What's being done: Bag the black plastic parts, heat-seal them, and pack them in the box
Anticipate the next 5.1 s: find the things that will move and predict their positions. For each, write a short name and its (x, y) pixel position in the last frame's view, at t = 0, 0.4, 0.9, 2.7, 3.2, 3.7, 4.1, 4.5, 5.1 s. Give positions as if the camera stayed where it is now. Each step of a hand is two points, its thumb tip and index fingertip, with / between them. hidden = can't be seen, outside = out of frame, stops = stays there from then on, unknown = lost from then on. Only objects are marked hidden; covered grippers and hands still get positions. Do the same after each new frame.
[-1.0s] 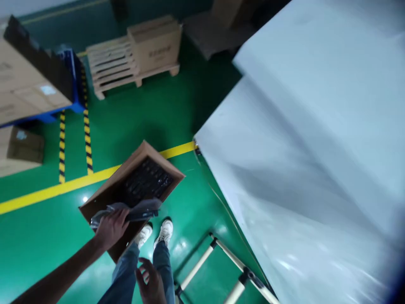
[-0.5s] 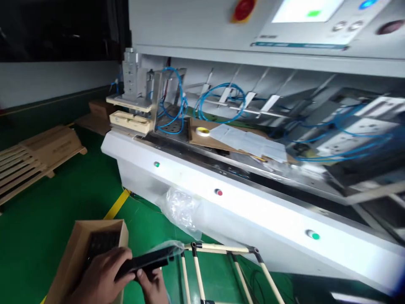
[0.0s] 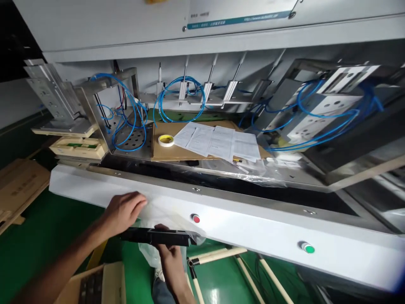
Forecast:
black plastic switch panel: (157, 237) (165, 217) (168, 210) (104, 174) (80, 135) (85, 136) (89, 139) (81, 143) (81, 143)
clear plastic bag: (161, 216) (171, 172) (166, 170) (164, 176) stops
left hand: (143, 198)/(144, 203) (152, 165)/(152, 169) (145, 172)/(144, 170) (95, 183)/(99, 167) (101, 200)/(102, 189) (95, 182)/(98, 177) (76, 138)/(75, 134) (71, 148)/(67, 141) (122, 218)/(122, 201)
right hand: (154, 233)/(154, 224) (163, 212)/(159, 208) (168, 207)/(165, 204) (114, 181)/(111, 163) (80, 137)/(88, 131) (87, 135)/(89, 129) (98, 149)/(100, 139) (87, 163)/(89, 152) (196, 224)/(196, 217)

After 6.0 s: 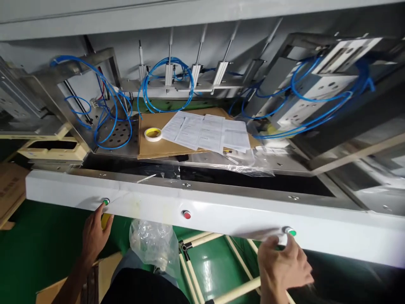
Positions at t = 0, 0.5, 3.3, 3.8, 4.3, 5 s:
left hand: (112, 214)/(106, 201) (133, 175)/(136, 171) outside unknown
right hand: (275, 234)/(286, 228) (159, 200)/(166, 181) unknown

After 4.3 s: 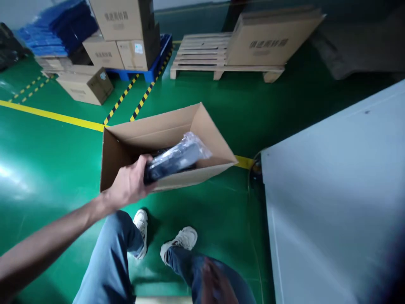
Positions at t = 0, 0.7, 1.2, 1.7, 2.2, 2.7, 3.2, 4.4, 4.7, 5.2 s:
black plastic switch panel: (170, 163) outside outside outside outside (132, 302) outside (94, 286) (97, 290) outside
clear plastic bag: (177, 158) (183, 289) outside outside outside outside outside (105, 275) (109, 285) outside
left hand: (154, 180)/(150, 160) outside/(159, 299) outside outside outside outside outside outside/(108, 297) outside (99, 301)/(120, 303)
right hand: (203, 264)/(204, 252) (182, 303)/(170, 258) outside/(218, 278) outside outside outside outside outside outside outside

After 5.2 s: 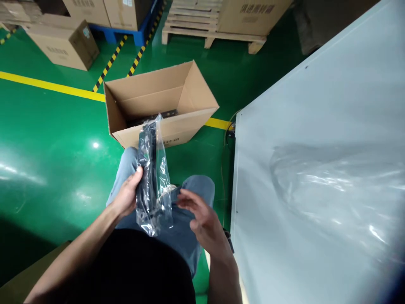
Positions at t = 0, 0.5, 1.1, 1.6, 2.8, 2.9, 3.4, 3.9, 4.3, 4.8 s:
black plastic switch panel: (147, 173) (169, 183) (168, 184) (178, 198) (153, 189) (154, 188) (167, 183) (171, 188) (178, 185) (166, 196)
clear plastic bag: (154, 176) (173, 184) (174, 185) (189, 194) (178, 191) (178, 188) (166, 164) (172, 168) (193, 158) (184, 168)
left hand: (146, 165)/(154, 177) (174, 189)/(171, 187) (171, 199)/(168, 197) (176, 211)/(172, 199) (161, 188)/(159, 189) (161, 187)/(160, 187) (171, 200)/(168, 190) (170, 193)/(172, 184) (169, 189)/(169, 181) (142, 164)/(154, 163)
right hand: (185, 214)/(180, 191) (185, 192)/(177, 185) (181, 194)/(206, 169) (216, 178)/(208, 177) (193, 197)/(193, 183) (196, 195)/(195, 183) (168, 187)/(175, 175) (182, 180)/(180, 185) (184, 184)/(185, 187) (178, 198)/(169, 185)

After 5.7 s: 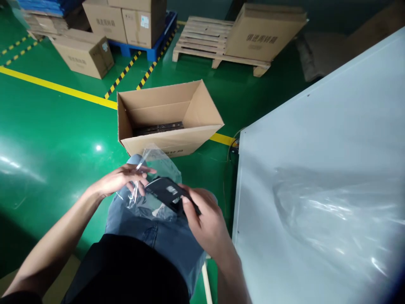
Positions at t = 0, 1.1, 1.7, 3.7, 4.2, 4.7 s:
black plastic switch panel: (172, 196) (153, 145) (167, 100) hidden hidden hidden
clear plastic bag: (151, 180) (156, 126) (165, 92) hidden hidden hidden
left hand: (149, 175)/(155, 173) (156, 135)/(157, 129) (166, 91)/(163, 86) unknown
right hand: (186, 197)/(177, 187) (190, 183)/(192, 175) unknown

